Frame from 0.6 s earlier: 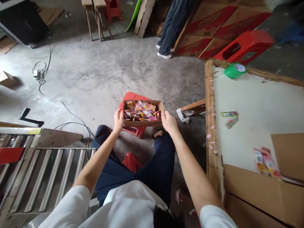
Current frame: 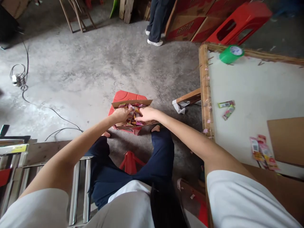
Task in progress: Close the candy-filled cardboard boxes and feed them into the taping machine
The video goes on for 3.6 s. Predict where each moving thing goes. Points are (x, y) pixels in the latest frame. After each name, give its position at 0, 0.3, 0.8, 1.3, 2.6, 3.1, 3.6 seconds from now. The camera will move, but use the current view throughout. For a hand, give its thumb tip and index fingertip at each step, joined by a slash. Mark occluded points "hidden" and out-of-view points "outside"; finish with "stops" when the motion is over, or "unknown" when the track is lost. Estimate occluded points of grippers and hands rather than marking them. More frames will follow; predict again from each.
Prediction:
candy-filled cardboard box: (133, 115) (132, 116) (132, 115) (133, 114) (132, 117) (131, 127) outside
left hand: (132, 117)/(132, 111) (130, 126)/(130, 116) (129, 120)/(127, 114) (132, 124)/(132, 112) (130, 129)/(127, 109) (114, 138)/(124, 129) outside
right hand: (136, 121)/(141, 116) (143, 124)/(142, 118) (136, 114)/(135, 113) (129, 114)/(131, 112) (140, 128)/(132, 107) (136, 135)/(135, 116) outside/(23, 208)

